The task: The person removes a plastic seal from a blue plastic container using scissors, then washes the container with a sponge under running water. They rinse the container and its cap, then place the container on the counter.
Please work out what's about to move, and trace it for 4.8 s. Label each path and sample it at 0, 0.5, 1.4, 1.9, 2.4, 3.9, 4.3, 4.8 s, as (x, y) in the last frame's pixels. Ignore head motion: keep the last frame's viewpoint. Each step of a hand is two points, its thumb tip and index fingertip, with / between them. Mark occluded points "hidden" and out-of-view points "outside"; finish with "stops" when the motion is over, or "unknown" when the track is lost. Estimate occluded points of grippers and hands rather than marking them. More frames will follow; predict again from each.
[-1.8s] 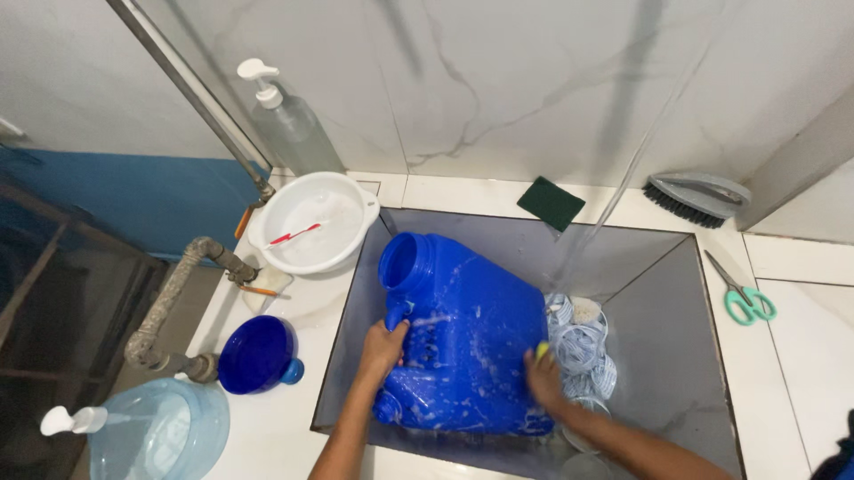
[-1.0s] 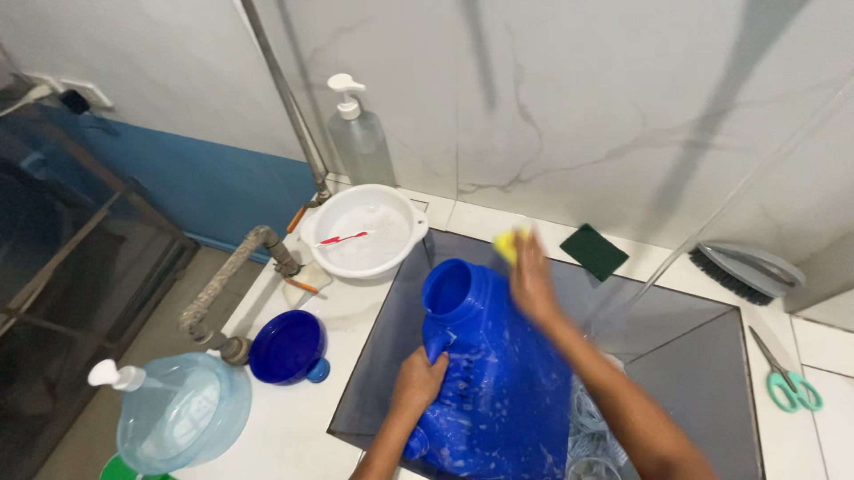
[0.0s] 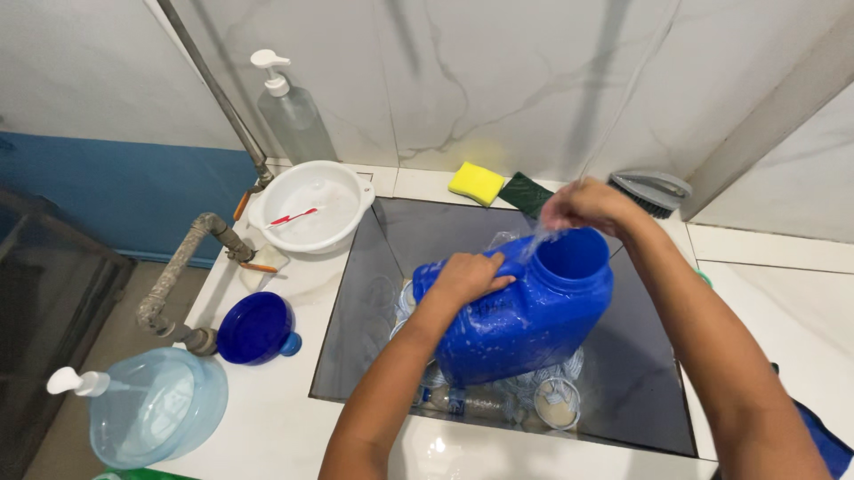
large blue plastic container: (518, 309) (546, 304) (538, 296) (491, 324) (542, 311) (503, 283) (479, 248) (541, 224)
left hand: (513, 282)/(494, 267) (575, 263)/(577, 239) (540, 243)/(528, 228) (455, 310)/(438, 294) (544, 275)/(536, 263) (364, 334)/(384, 317) (330, 297)/(352, 299) (512, 108)/(503, 100)
right hand: (560, 198)/(550, 204) (560, 200)/(544, 202) (565, 206)/(559, 217) (564, 214)/(559, 224) (568, 195)/(557, 204) (570, 156)/(597, 147) (590, 149)/(605, 144) (547, 270)/(543, 265)

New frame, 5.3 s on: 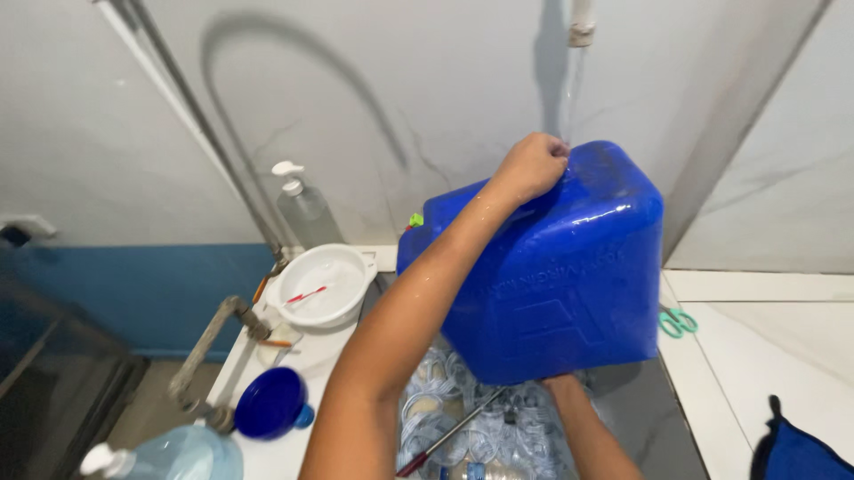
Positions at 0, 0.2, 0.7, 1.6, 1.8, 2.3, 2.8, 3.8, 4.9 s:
large blue plastic container: (547, 267) (539, 287) (508, 363) (519, 280) (545, 304) (581, 304) (567, 305) (554, 296) (539, 345)
orange valve lever: (276, 344) (276, 344) (256, 348) (254, 336) (250, 336) (250, 331) (246, 334) (266, 339) (272, 342)
left hand: (562, 159)/(564, 156) (448, 207)/(449, 211) (265, 338)/(266, 337) (260, 325)/(264, 322) (258, 325)/(266, 325) (253, 318)/(258, 321) (257, 321)/(257, 320) (292, 344)/(277, 328) (297, 420)/(301, 399)
right hand: (510, 353)/(514, 345) (543, 345)/(556, 332) (551, 316)/(577, 300) (535, 301)/(534, 284) (515, 324)/(516, 307) (512, 344)/(515, 327) (506, 348)/(509, 331) (498, 347)/(499, 329) (603, 334)/(607, 314)

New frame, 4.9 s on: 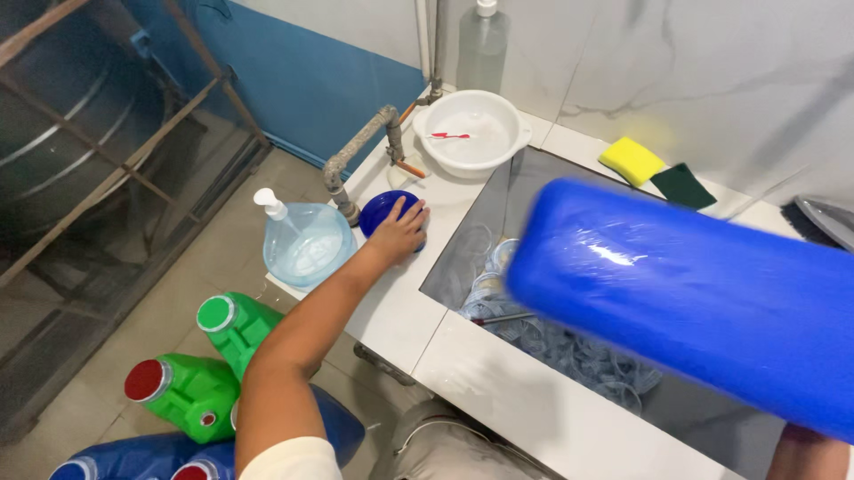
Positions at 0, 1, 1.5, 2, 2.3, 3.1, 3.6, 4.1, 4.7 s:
large blue plastic container: (687, 293) (720, 353) (701, 346) (701, 345) (698, 340) (701, 328) (654, 300) (597, 257) (568, 271)
small blue cap: hidden (723, 218) (622, 250) (649, 258) (634, 256) (631, 230) (557, 268) (470, 312) hidden
left hand: (412, 248)/(421, 233) (730, 216)/(738, 220) (638, 242)/(634, 239) (659, 271)/(664, 250) (658, 245)/(629, 238) (722, 287)/(731, 262) (651, 268)/(633, 262) (553, 244)/(542, 248) (469, 297)/(468, 285)
right hand: (786, 317)/(806, 300) (711, 326)/(727, 308) (704, 307)/(722, 291) (711, 302)/(726, 291) (705, 302)/(720, 289) (725, 216)/(709, 223) (738, 202)/(728, 211) (686, 222)/(692, 186) (656, 281)/(630, 274)

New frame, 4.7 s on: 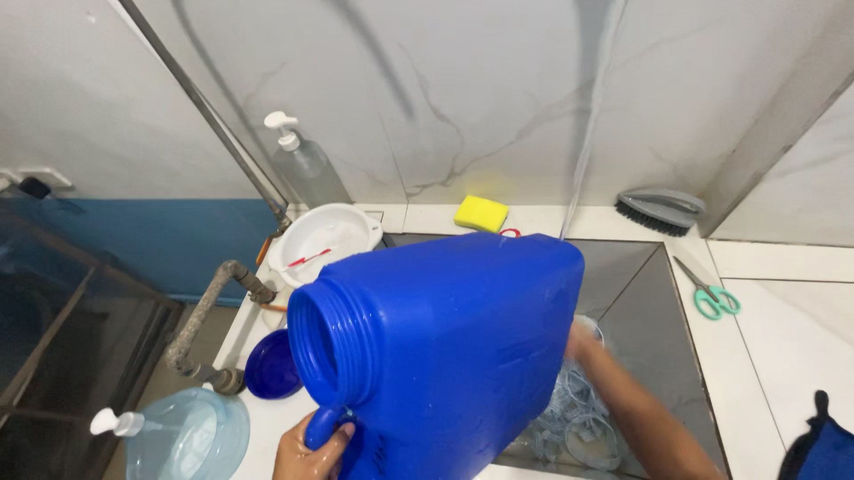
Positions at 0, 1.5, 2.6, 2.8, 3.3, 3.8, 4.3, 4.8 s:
large blue plastic container: (440, 353) (455, 341) (521, 348) (550, 340) (563, 366) (549, 296) (605, 303) (592, 300)
dark green scouring pad: hidden (579, 359) hidden hidden (579, 225) stops
large dark blue lid: (272, 365) (272, 365) (272, 365) (272, 365) (272, 365) (272, 365) (271, 362) (291, 350)
left hand: (349, 430)/(349, 415) (356, 411)/(361, 392) (525, 303)/(512, 314) (556, 303)/(547, 286) (543, 337)/(538, 330) (265, 316)/(268, 306) (307, 369)/(291, 361) (300, 368)/(299, 367)
right hand: (540, 312)/(521, 311) (556, 320)/(550, 319) (550, 224)/(537, 238) (556, 222)/(542, 229) (563, 337)/(602, 307) (591, 311)/(630, 297) (519, 328)/(539, 314) (631, 337)/(643, 322)

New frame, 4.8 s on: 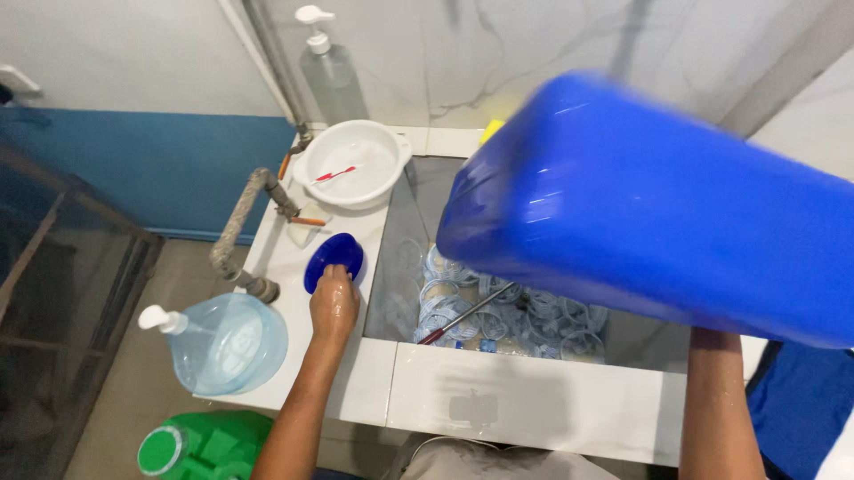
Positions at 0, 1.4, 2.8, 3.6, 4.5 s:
large blue plastic container: (640, 213) (598, 330) (596, 330) (574, 299) (564, 272)
small blue cap: hidden (531, 334) (524, 325) (488, 244) (483, 241)
large dark blue lid: (334, 263) (573, 221) (603, 161) (580, 149) (647, 255)
left hand: (349, 277)/(346, 277) (573, 192)/(577, 191) (641, 355)/(615, 332) (582, 302)/(563, 274) (590, 265)/(563, 246)
right hand: (689, 237)/(700, 225) (591, 166)/(582, 177) (599, 211)/(581, 192) (582, 175)/(577, 163) (664, 230)/(664, 207)

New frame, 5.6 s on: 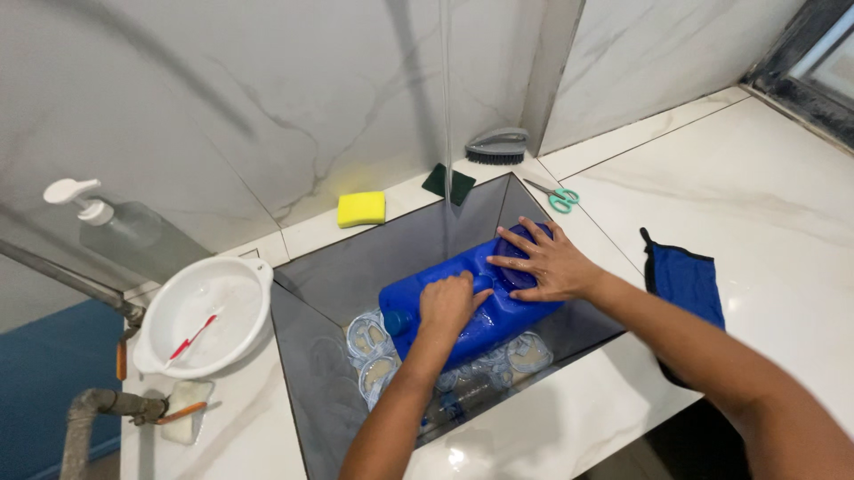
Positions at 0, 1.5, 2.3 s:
large blue plastic container: (467, 300) (727, 49) (583, 165)
small blue cap: (395, 321) outside hidden
large dark blue lid: (524, 256) outside hidden
scissors with mint green handles: (556, 196) (728, 214) (251, 415)
blue cloth with black trim: (683, 296) (683, 296) (685, 333)
left hand: (491, 292)/(464, 287) (767, 31)/outside (263, 420)/(233, 425)
right hand: (506, 290)/(489, 245) (747, 233)/(741, 228) (650, 300)/(664, 280)

